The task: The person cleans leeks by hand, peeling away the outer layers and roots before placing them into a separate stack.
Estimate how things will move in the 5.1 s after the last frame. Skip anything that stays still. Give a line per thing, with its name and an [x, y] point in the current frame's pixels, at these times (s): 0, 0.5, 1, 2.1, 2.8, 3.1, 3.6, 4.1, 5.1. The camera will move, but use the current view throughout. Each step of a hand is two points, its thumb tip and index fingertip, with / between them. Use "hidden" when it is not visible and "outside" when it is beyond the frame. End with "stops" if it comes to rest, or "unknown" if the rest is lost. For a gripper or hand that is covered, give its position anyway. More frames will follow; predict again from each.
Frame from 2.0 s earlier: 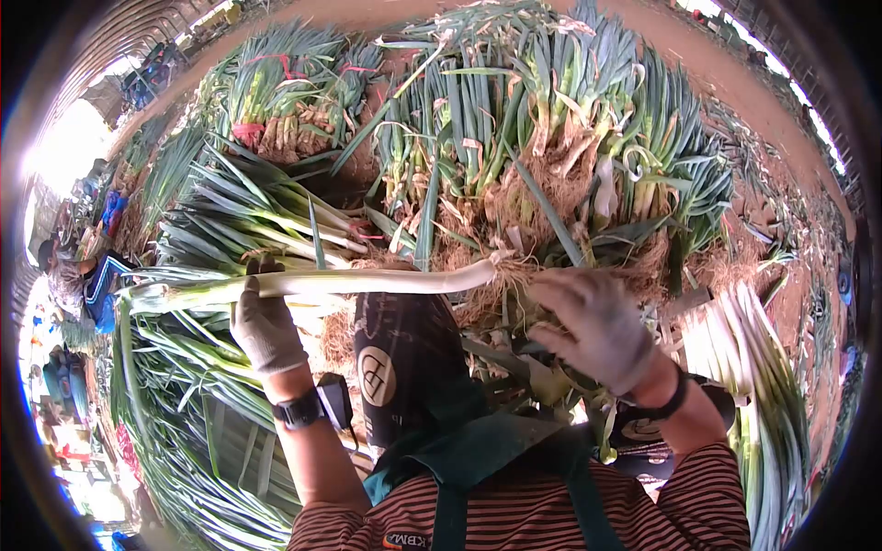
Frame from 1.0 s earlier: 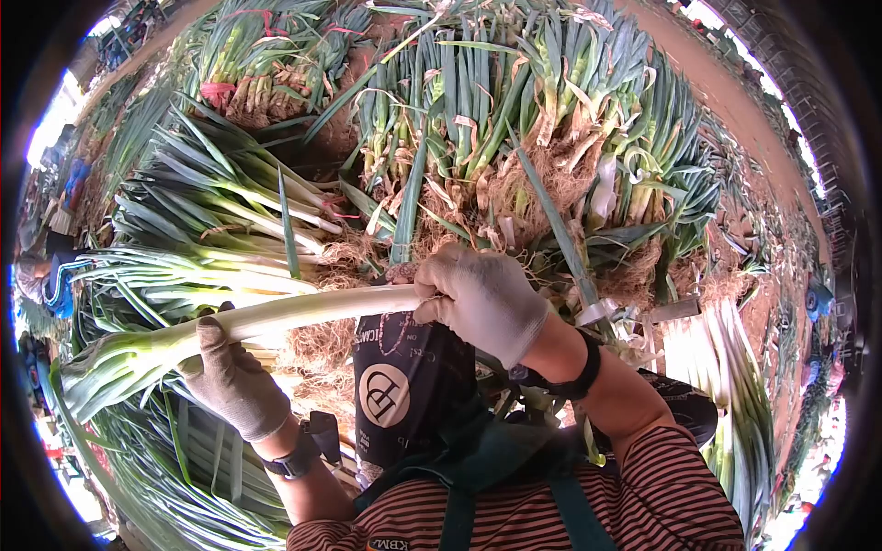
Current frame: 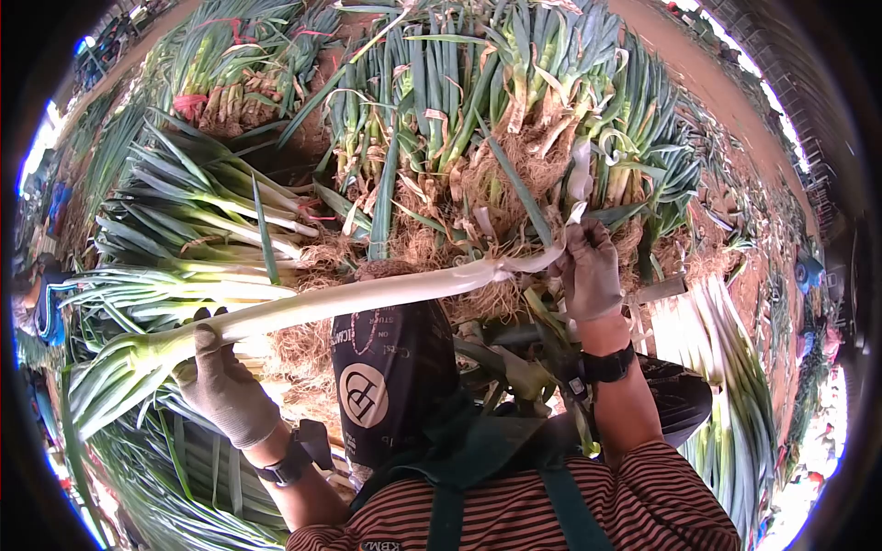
leek with long white stalk: [269, 315] [265, 322] [277, 316] [132, 309] [222, 481] [285, 524] hidden hidden hidden
thick leek with curved stalk: [469, 117] [469, 117] [469, 117] [469, 117] [469, 117] [469, 117] [469, 117] [469, 117] [485, 191]
left hand: [194, 335]/[184, 322] [184, 347]/[179, 333] [205, 332]/[215, 316] [103, 306]/[104, 293] [216, 477]/[215, 470] [252, 502]/[252, 500] [312, 134]/[311, 111] [418, 243]/[424, 213] [446, 209]/[437, 201]
right hand: [574, 226]/[576, 229] [452, 294]/[452, 275] [455, 293]/[460, 284] [567, 257]/[585, 240] [442, 314]/[456, 292] [477, 255]/[502, 227] [462, 305]/[468, 301] [385, 173]/[391, 170] [467, 250]/[466, 248]

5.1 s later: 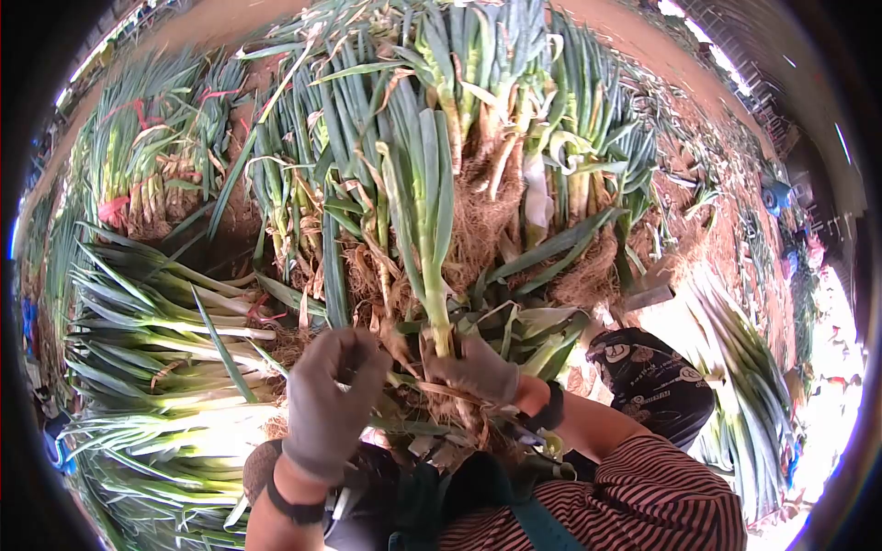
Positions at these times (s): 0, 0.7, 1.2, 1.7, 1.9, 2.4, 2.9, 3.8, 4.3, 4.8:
thick leek with curved stalk: [431, 282] [482, 333] [462, 347] [426, 342] [440, 337] [426, 372] [424, 342] [424, 344] [438, 298] [422, 337]
left hand: [388, 362]/[375, 349] [550, 406]/[535, 391] [513, 443]/[502, 440] [447, 365]/[437, 324] [465, 366]/[461, 337] [462, 408]/[446, 369] [441, 371]/[438, 353] [427, 357]/[425, 331] [527, 396]/[527, 394] [488, 402]/[448, 338]
right hand: [427, 363]/[426, 352] [540, 454]/[519, 415] [571, 463]/[550, 414] [560, 411]/[559, 373] [521, 380]/[510, 344] [496, 376]/[499, 361] [487, 396]/[509, 379] [521, 458]/[514, 454] [526, 400]/[539, 381] [540, 424]/[531, 401]

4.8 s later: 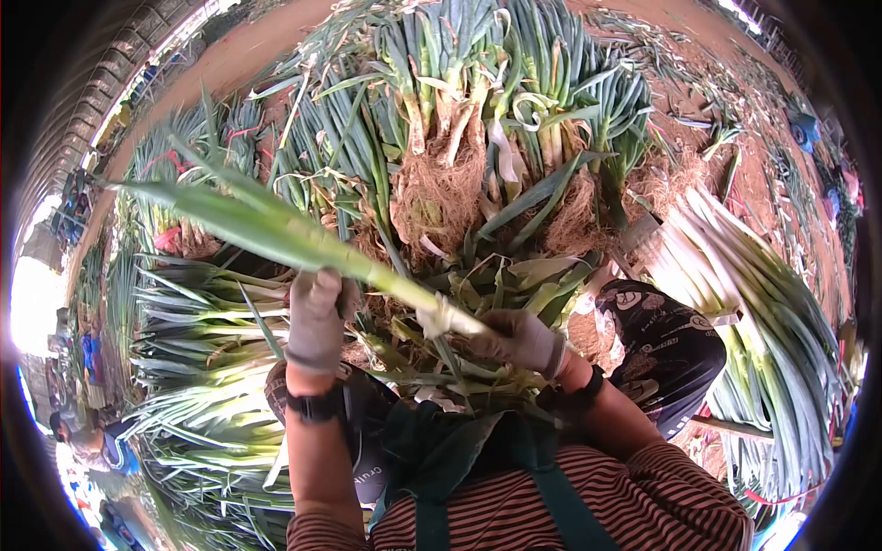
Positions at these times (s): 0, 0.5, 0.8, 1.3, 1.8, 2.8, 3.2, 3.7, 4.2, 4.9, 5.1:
thick leek with curved stalk: [351, 262] [345, 270] [342, 285] [344, 289] [310, 295] [258, 341] [258, 339] [286, 358] [272, 362] [270, 392] [275, 398]
left hand: [333, 270]/[351, 252] [338, 261]/[340, 249] [340, 279]/[328, 255] [341, 289]/[334, 244] [285, 283]/[296, 241] [199, 325]/[202, 299] [188, 326]/[193, 300] [222, 337]/[229, 323] [205, 372]/[208, 357] [236, 426]/[227, 403] [245, 440]/[234, 413]
right hand: [473, 342]/[478, 327] [384, 285]/[392, 267] [391, 283]/[385, 274] [385, 295]/[391, 293] [443, 254]/[433, 269] [409, 374]/[422, 376] [418, 362]/[409, 314] [457, 428]/[471, 417] [613, 411]/[621, 398] [456, 300]/[446, 316] [529, 223]/[525, 210]

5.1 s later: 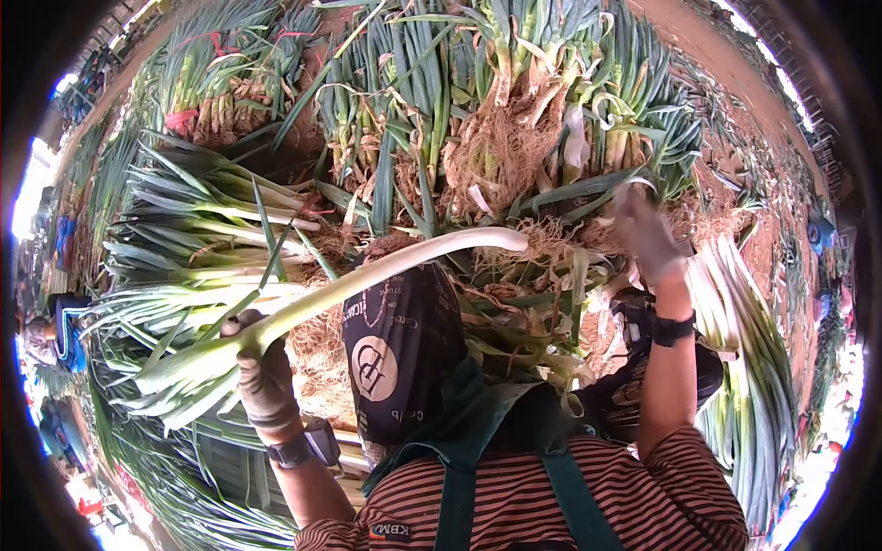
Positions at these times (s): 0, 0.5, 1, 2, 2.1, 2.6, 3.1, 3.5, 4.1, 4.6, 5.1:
thick leek with curved stalk: [296, 313] [311, 359] [343, 344] [367, 355] [371, 352] [337, 355] [325, 322] [330, 314] [201, 238] [214, 287] [214, 287]
slender leek with green leaves: hidden hidden hidden [437, 137] [437, 137] [437, 137] [437, 137] [437, 137] [437, 137] [437, 137] [444, 117]
left hand: [244, 362]/[233, 323] [300, 361]/[282, 364] [340, 356]/[329, 351] [376, 402]/[344, 405] [370, 406]/[336, 406] [299, 380]/[283, 373] [264, 353]/[232, 310] [272, 338]/[242, 304] [145, 254]/[151, 243] [199, 298]/[192, 297] [242, 281]/[239, 274]
right hand: [631, 206]/[627, 194] [352, 290]/[359, 230] [358, 246]/[381, 229] [493, 196]/[503, 188] [530, 186]/[540, 175] [545, 226]/[547, 213] [470, 300]/[474, 282] [472, 337]/[486, 315] [503, 274]/[507, 265] [440, 194]/[444, 196] [426, 158]/[433, 169]

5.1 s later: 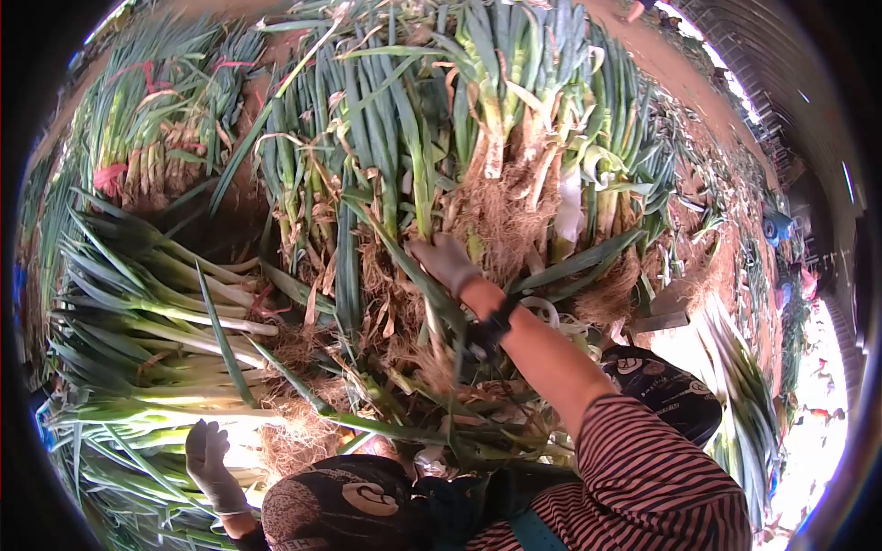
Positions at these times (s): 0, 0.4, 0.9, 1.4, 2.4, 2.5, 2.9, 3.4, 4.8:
slender leek with green leaves: [420, 190] [474, 321] [504, 428] [421, 448] [393, 443] [396, 442] [457, 463] [478, 449] [452, 484]
left hand: [211, 435]/[203, 421] [316, 474]/[308, 417] [547, 452]/[532, 411] [396, 475]/[391, 413] [370, 440]/[360, 418] [362, 442]/[353, 420] [445, 514]/[467, 435] [521, 447]/[513, 430] [539, 502]/[541, 501]
right hand: [405, 253]/[411, 261] [509, 443]/[515, 426] [563, 455]/[542, 432] [598, 359]/[604, 344] [567, 350]/[570, 334] [577, 342]/[581, 329] [564, 478]/[531, 466] [583, 490]/[541, 492] [570, 479]/[576, 454]

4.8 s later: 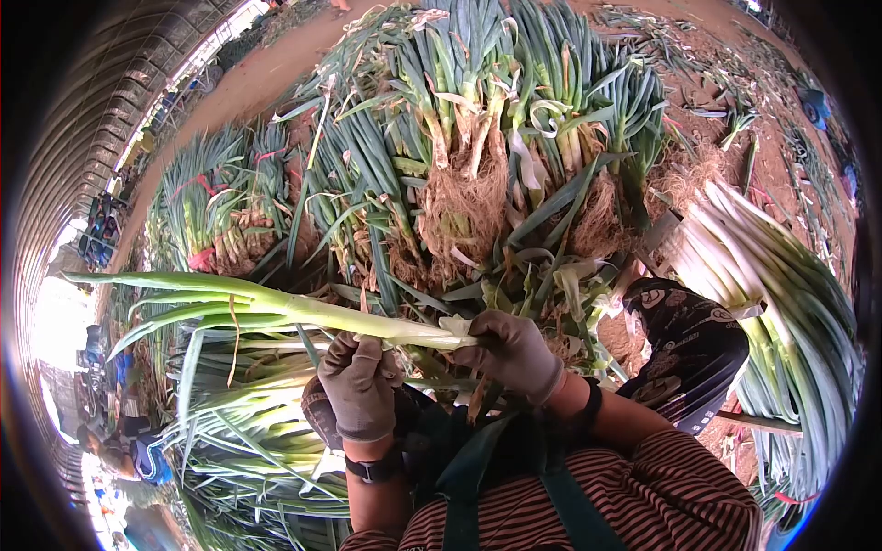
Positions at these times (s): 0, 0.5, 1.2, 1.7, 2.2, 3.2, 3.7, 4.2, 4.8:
slender leek with green leaves: [317, 313] [316, 302] [294, 356] [270, 382] [295, 372] [191, 410] [282, 446] hidden hidden
left hand: [377, 341]/[374, 338] [376, 370]/[378, 341] [276, 354]/[279, 341] [223, 394]/[222, 381] [247, 372]/[246, 358] [132, 410]/[135, 404] [263, 441]/[267, 446] [275, 429]/[277, 427] [351, 286]/[365, 278]
right hand: [457, 357]/[470, 339] [459, 363]/[462, 342] [408, 381]/[410, 361] [576, 352]/[574, 328] [322, 386]/[309, 361] [491, 366]/[487, 340] [436, 297]/[441, 294] [388, 259]/[394, 257] [451, 327]/[468, 300]

